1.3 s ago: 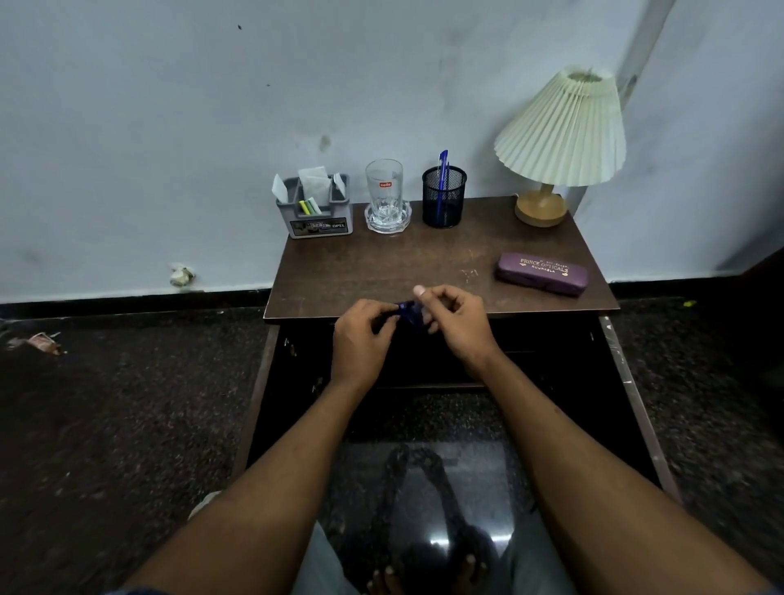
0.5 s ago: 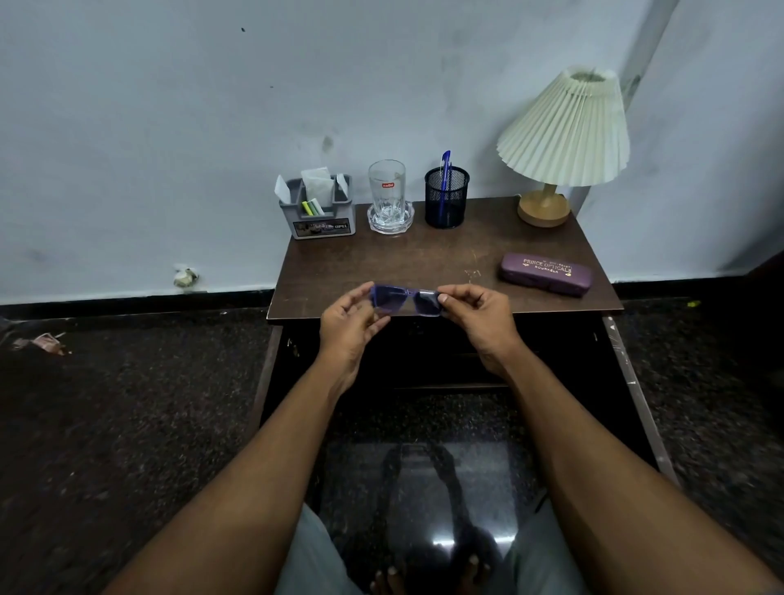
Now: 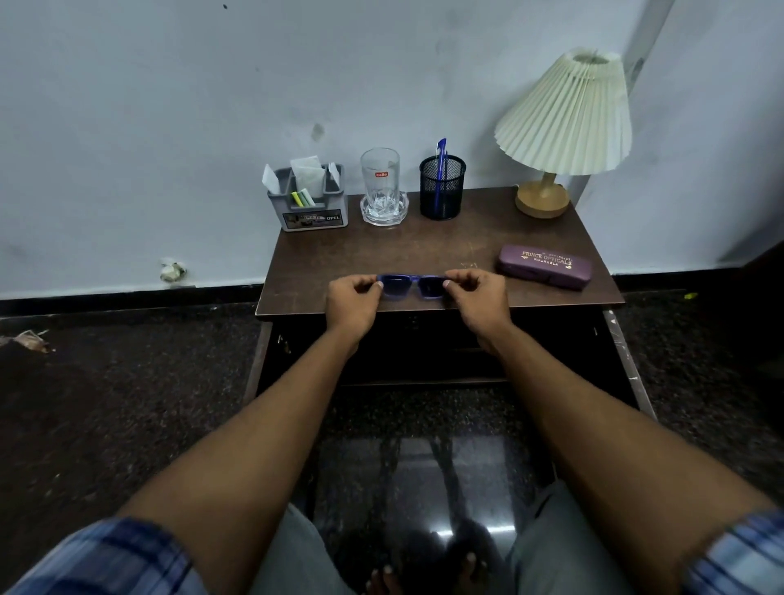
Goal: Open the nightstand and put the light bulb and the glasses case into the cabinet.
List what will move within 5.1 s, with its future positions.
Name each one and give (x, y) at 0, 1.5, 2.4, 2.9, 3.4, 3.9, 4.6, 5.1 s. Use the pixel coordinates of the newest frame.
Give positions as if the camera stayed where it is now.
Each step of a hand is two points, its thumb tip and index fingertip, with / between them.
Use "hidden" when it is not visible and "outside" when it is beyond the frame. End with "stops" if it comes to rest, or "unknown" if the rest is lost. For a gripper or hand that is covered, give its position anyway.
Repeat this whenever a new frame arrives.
purple glasses case: (545, 266) (547, 265) (509, 272) (409, 346) (422, 352) (413, 343) (419, 336) (417, 334)
left hand: (379, 285)/(378, 280) (495, 291)/(486, 276) (503, 290)/(475, 254) (403, 361)/(384, 328) (402, 368)/(380, 305) (396, 358)/(379, 305) (399, 366)/(379, 301) (397, 363)/(379, 298)
right hand: (448, 284)/(447, 278) (536, 280)/(550, 264) (512, 291)/(517, 264) (416, 360)/(412, 332) (421, 305)/(421, 305) (407, 330)/(413, 320) (409, 284)/(414, 286) (416, 276)/(412, 273)

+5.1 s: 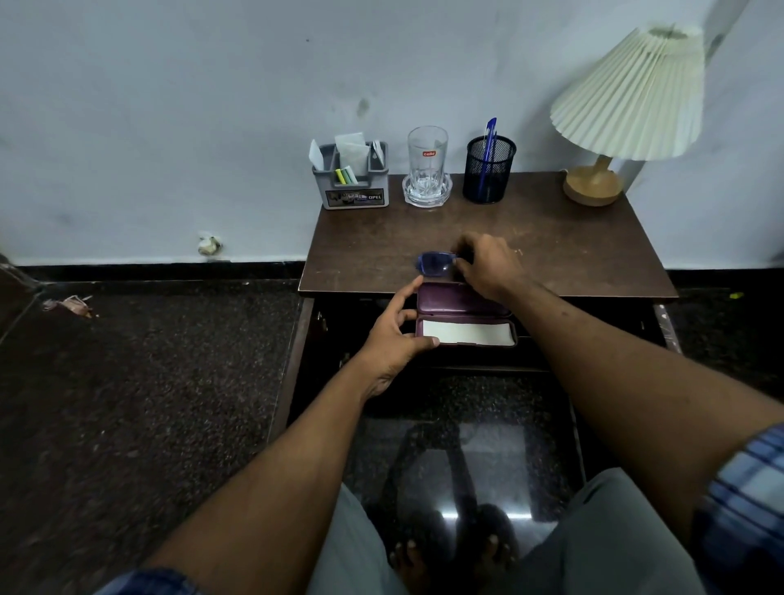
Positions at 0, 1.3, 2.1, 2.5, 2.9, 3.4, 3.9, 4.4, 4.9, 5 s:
blue-framed glasses: (451, 264) (453, 332) (463, 323) hidden hidden hidden hidden hidden hidden hidden
purple glasses case: (464, 318) (462, 314) (466, 318) (465, 321) (465, 319) (474, 311) (510, 349) (520, 323) stops
left hand: (439, 346)/(424, 281) (434, 354)/(420, 286) (435, 339)/(423, 298) (431, 316)/(432, 310) (430, 315)/(430, 310) (436, 307)/(435, 301) (482, 355)/(472, 343) (496, 330)/(492, 327) (499, 331)/(500, 332) (493, 332)/(495, 333)
right hand: (460, 261)/(456, 257) (468, 331)/(464, 319) (510, 291)/(504, 300) (501, 305)/(495, 307) (491, 306)/(492, 301) (511, 288)/(507, 309) (538, 340)/(547, 339) (550, 319)/(559, 323) (546, 324)/(546, 321) (549, 324)/(550, 326)

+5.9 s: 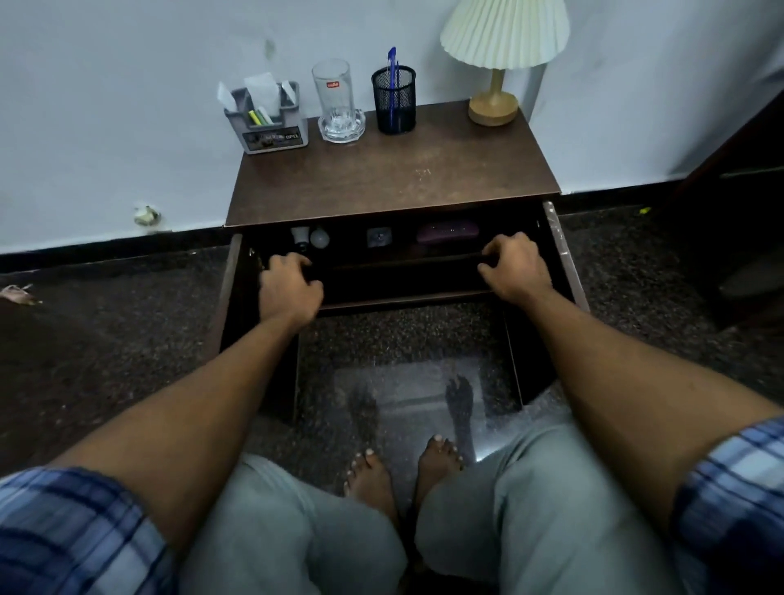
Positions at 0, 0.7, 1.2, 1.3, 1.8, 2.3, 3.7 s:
left brown nightstand door: (243, 325) (251, 331) (295, 326) (304, 318) (322, 288) (324, 274) (322, 268)
right brown nightstand door: (549, 313) (534, 307) (498, 304) (489, 301) (481, 273) (476, 263) (469, 261)
left hand: (314, 284)/(305, 267) (195, 363)/(211, 374) (293, 350)/(289, 361) (311, 339)/(313, 343) (363, 281)/(361, 288) (375, 247)/(372, 258) (387, 235)/(377, 218)
right hand: (481, 267)/(486, 253) (583, 334)/(575, 349) (498, 328)/(501, 340) (483, 323)/(488, 333) (436, 283)/(443, 297) (413, 244)/(418, 260) (408, 242)/(413, 222)

